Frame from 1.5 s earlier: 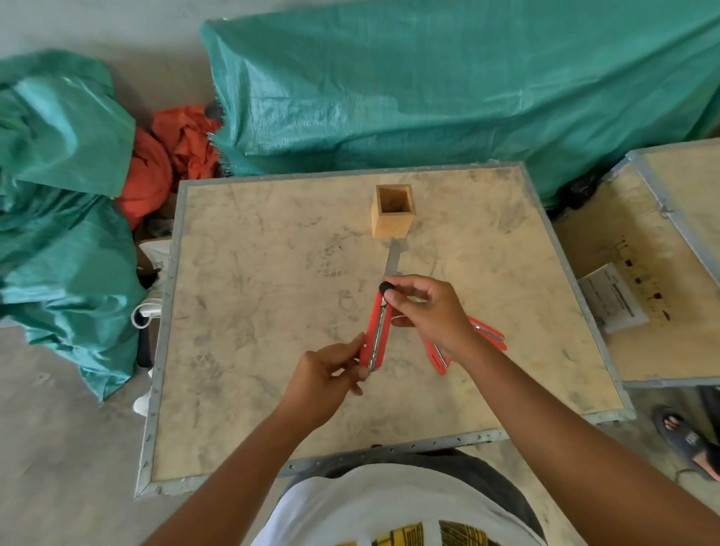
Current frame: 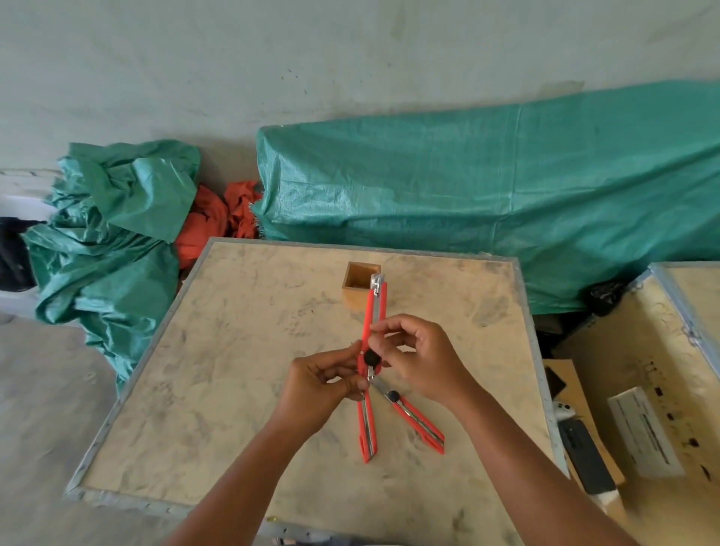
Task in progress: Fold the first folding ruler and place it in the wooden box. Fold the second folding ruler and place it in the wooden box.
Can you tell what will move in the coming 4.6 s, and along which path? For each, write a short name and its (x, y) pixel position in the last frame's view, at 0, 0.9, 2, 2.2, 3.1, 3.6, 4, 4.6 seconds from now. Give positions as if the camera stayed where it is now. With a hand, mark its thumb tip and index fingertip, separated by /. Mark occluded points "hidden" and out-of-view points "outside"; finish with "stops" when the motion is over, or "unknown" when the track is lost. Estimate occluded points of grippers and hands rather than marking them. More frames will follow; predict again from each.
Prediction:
red utility knife with black knob: (374, 324) (374, 265) stops
red utility knife with black knob: (366, 421) (366, 421) (362, 406) (363, 411) (364, 415) (361, 385) (361, 381) (359, 360)
left hand: (362, 383)/(364, 345) (358, 286)/(350, 263) (365, 437)/(354, 406) (362, 449)/(364, 420) (362, 450)/(358, 414) (357, 430)/(357, 391) (353, 419)/(356, 386) (352, 406)/(351, 370)
right hand: (372, 340)/(370, 333) (373, 263)/(369, 256) (369, 389)/(361, 377) (361, 397)/(353, 381) (369, 396)/(349, 385) (364, 365)/(358, 351) (365, 383)/(357, 372) (361, 393)/(356, 379)

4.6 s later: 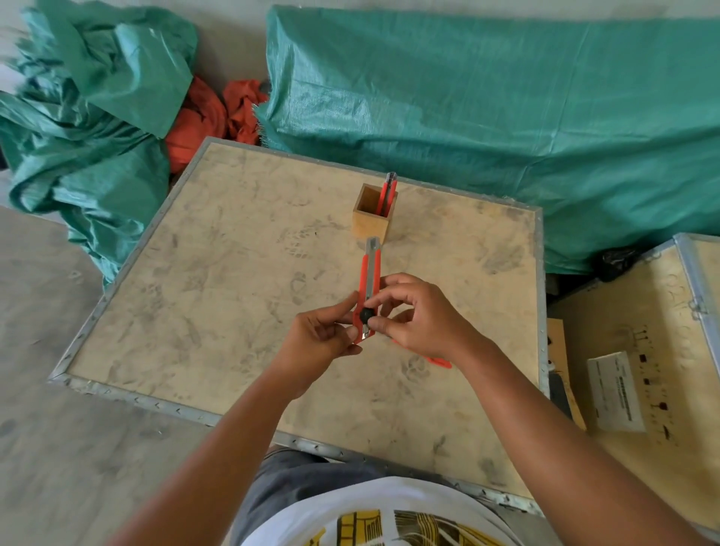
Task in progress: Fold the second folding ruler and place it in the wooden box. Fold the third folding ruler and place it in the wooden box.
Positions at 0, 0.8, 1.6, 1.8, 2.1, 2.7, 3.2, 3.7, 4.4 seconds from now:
red utility knife with black knob: (369, 288) (378, 275) (390, 166) (378, 178) (371, 188) (369, 193) stops
red utility knife with black knob: (438, 360) (438, 360) (438, 360) (438, 360) (438, 360) (438, 360) (399, 335) (406, 363) (397, 285)
left hand: (357, 333)/(361, 297) (363, 321)/(369, 285) (364, 195)/(370, 172) (369, 206)/(360, 181) (363, 213)/(368, 192) (372, 227)/(364, 203) (376, 331)/(379, 313) (371, 338)/(378, 330) (384, 338)/(380, 297)
right hand: (368, 322)/(366, 307) (371, 306)/(382, 298) (392, 169)/(390, 155) (382, 179)/(378, 168) (379, 191)/(373, 178) (400, 224)/(397, 212) (401, 335)/(390, 322) (405, 342)/(387, 334) (405, 266)/(409, 248)

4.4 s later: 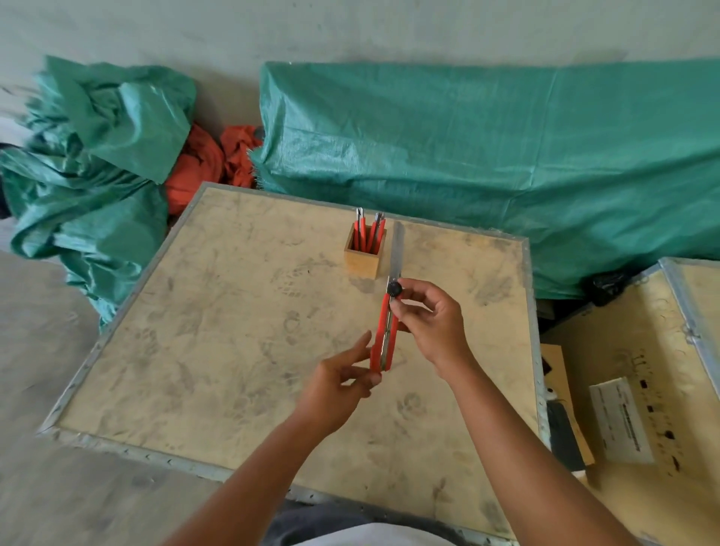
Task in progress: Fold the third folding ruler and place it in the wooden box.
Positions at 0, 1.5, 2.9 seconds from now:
red utility knife with black knob: (387, 322) (281, 240) (378, 208)
left hand: (375, 378)/(370, 336) (283, 305)/(285, 259) (365, 247)/(349, 212)
right hand: (394, 305)/(396, 286) (290, 275)/(296, 260) (384, 223)/(382, 214)

